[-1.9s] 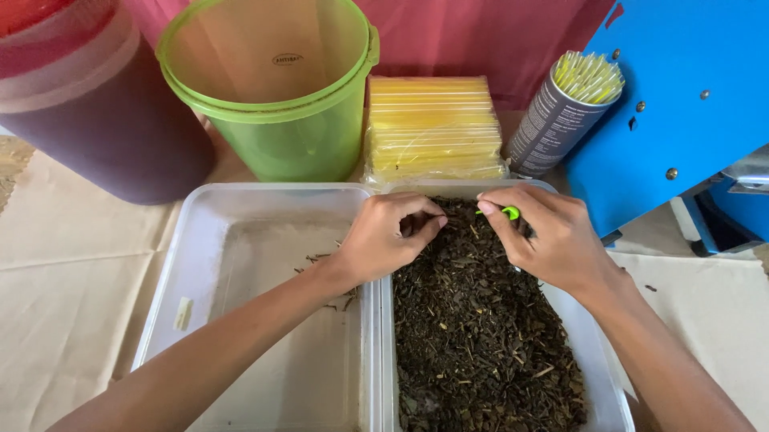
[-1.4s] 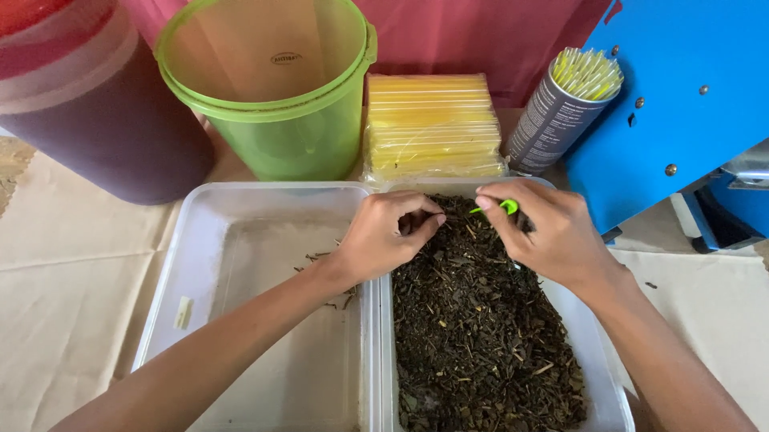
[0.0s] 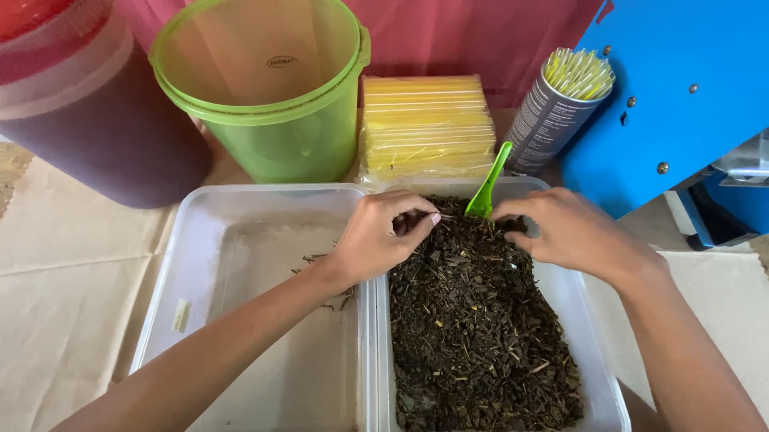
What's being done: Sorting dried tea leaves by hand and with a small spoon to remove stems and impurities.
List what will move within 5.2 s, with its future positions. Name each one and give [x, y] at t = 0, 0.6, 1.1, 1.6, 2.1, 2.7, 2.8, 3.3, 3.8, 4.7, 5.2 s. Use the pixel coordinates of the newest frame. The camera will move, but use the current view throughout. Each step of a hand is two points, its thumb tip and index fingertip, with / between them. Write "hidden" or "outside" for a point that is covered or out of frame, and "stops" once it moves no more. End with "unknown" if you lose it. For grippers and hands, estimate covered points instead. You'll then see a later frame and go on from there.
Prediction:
pinch of dried tea stems: [442, 216] [442, 216] [439, 216] [448, 218] [447, 220] [445, 219] [445, 221] [450, 222] [447, 205] [324, 265] hidden
left hand: [435, 217]/[440, 214] [435, 218]/[440, 214] [437, 217]/[441, 214] [436, 220]/[445, 217] [436, 223]/[446, 219] [436, 225]/[451, 208] [437, 225]/[452, 209] [439, 224]/[450, 216] [441, 204]/[450, 193] [320, 274]/[324, 263] [361, 252]/[364, 246]
right hand: [509, 239]/[489, 222] [502, 234]/[498, 237] [494, 216]/[480, 190] [469, 226]/[457, 219] [466, 226]/[452, 222] [468, 225]/[451, 219] [467, 222]/[451, 220] [464, 226]/[453, 226] [458, 212]/[450, 203] [339, 262]/[331, 259] [384, 237]/[383, 230]

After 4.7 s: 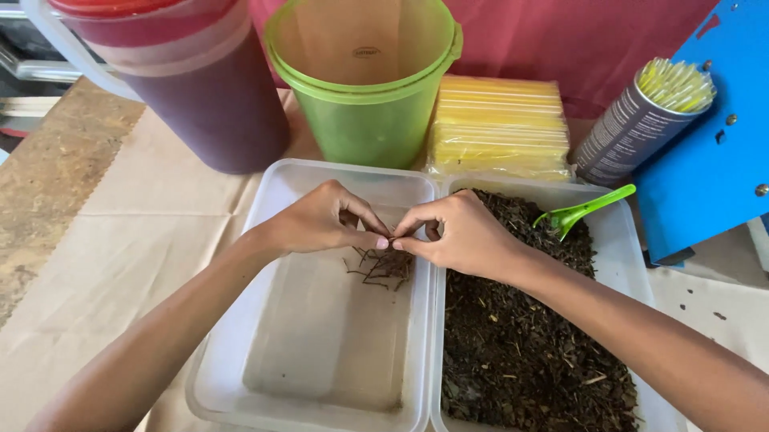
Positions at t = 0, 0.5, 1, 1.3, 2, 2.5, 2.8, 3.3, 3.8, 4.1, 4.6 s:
small green plastic spoon: [582, 210] [582, 210] [582, 209] [580, 205] [567, 195] [582, 199] [574, 204] [544, 224] [556, 226] [600, 212] [572, 203]
left hand: [387, 248]/[390, 239] [429, 233]/[430, 229] [465, 219]/[482, 213] [489, 219]/[507, 220] [501, 209]/[508, 212] [498, 209]/[506, 213] [501, 208]/[505, 213] [505, 202]/[507, 211] [500, 204]/[506, 210] [498, 204]/[507, 207] [500, 194]/[507, 200]
right hand: [404, 241]/[397, 237] [454, 220]/[452, 216] [600, 216]/[590, 194] [605, 212]/[600, 206] [551, 185]/[560, 177] [578, 173]/[622, 204] [573, 188]/[577, 213] [528, 217]/[532, 247] [544, 234]/[534, 246] [597, 187]/[623, 211] [576, 180]/[587, 218]

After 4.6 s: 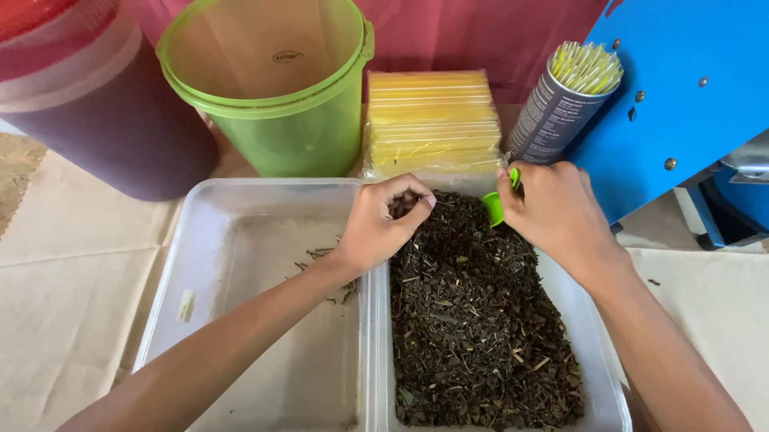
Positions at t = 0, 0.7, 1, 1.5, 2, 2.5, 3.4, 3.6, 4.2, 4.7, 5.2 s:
small green plastic spoon: [501, 197] [487, 193] [485, 196] [482, 226] [511, 258] [469, 348] [485, 236] [489, 219] [549, 249] [533, 281] [527, 239]
left hand: [430, 197]/[437, 202] [432, 200]/[439, 203] [432, 197]/[438, 201] [433, 202]/[437, 207] [432, 205]/[438, 210] [433, 202]/[437, 208] [431, 201]/[436, 206] [427, 189]/[437, 202] [420, 183]/[432, 208] [415, 199]/[421, 196] [427, 227]/[410, 214]
right hand: [505, 173]/[519, 209] [478, 191]/[475, 212] [479, 192]/[469, 203] [482, 252]/[470, 228] [520, 274]/[487, 249] [475, 347]/[455, 356] [496, 236]/[470, 233] [503, 218]/[479, 214] [568, 249]/[543, 236] [538, 276]/[526, 278] [515, 238]/[522, 223]

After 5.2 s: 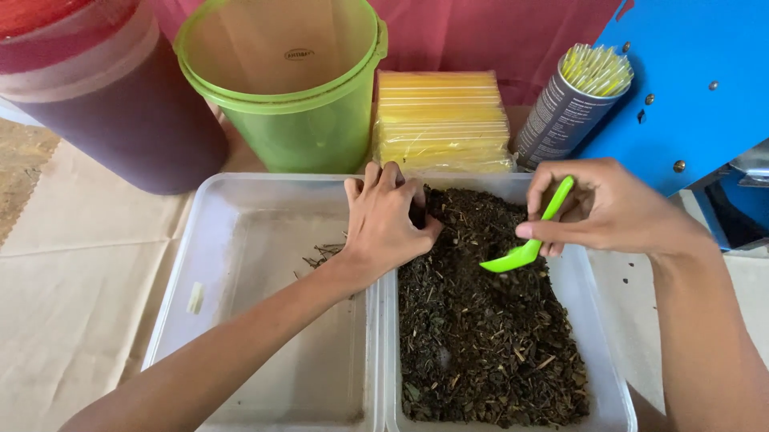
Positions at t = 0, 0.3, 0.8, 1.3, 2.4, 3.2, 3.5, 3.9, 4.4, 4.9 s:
small green plastic spoon: [535, 238] [543, 217] [567, 192] [542, 197] [518, 210] [529, 192] [529, 225] [511, 277] [519, 220] [516, 300]
left hand: [434, 225]/[417, 211] [430, 222]/[428, 212] [433, 217]/[435, 215] [435, 209]/[453, 196] [455, 214]/[449, 208] [438, 195]/[449, 187] [440, 194]/[450, 189] [442, 198]/[450, 197] stops
right hand: [522, 236]/[529, 221] [536, 209]/[529, 188] [572, 187]/[563, 174] [545, 198]/[536, 198] [506, 202]/[509, 195] [525, 183]/[539, 179] [531, 222]/[523, 212] [491, 274]/[503, 269] [513, 194]/[512, 189] [511, 296]/[487, 295]

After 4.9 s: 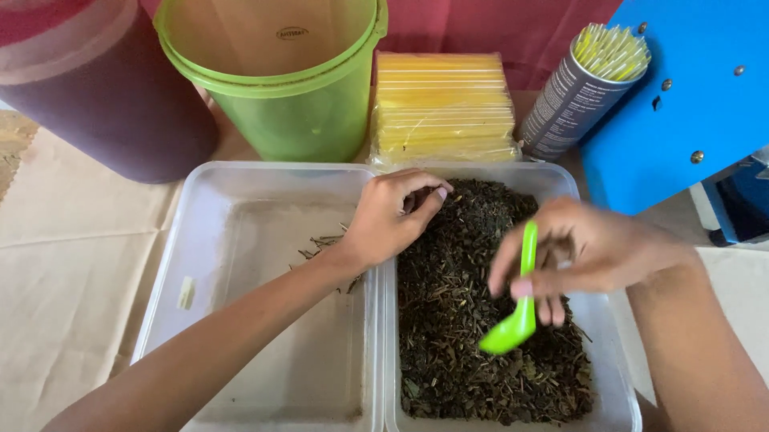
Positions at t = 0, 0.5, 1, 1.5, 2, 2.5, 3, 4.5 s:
small green plastic spoon: [523, 300] [489, 289] [521, 243] [463, 365] [473, 256] [536, 213] [557, 204] [533, 194]
right hand: [517, 296]/[492, 294] [483, 286]/[474, 292] [507, 240]/[496, 236] [473, 374]/[448, 377] [470, 254]/[468, 248] [521, 179]/[507, 145] [535, 176]/[512, 110] [508, 207]/[501, 195]

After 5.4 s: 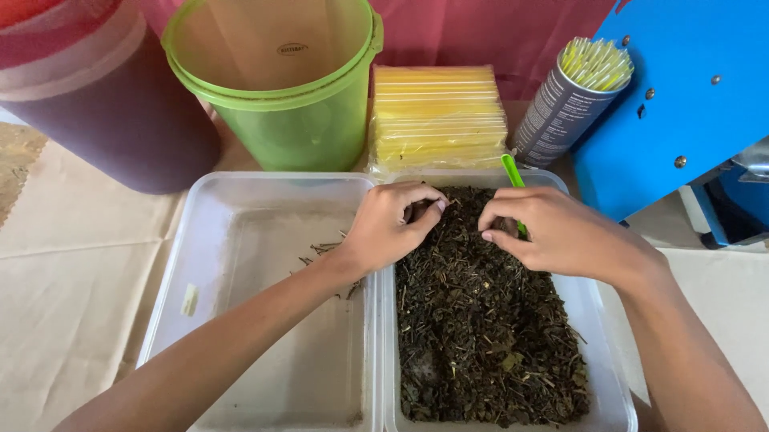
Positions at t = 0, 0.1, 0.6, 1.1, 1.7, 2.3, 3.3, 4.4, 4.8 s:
left hand: [440, 204]/[448, 202] [441, 202]/[448, 203] [456, 223]/[454, 213] [456, 224]/[455, 217] [451, 216]/[457, 211] [449, 209]/[455, 207] [449, 209]/[453, 205] [451, 211]/[457, 208] [454, 215]/[459, 206]
right hand: [485, 240]/[484, 241] [485, 238]/[486, 240] [475, 221]/[461, 209] [469, 229]/[453, 212] [475, 227]/[474, 224] [483, 253]/[468, 251] [447, 297]/[430, 280] [478, 214]/[473, 220] [468, 221]/[465, 220]

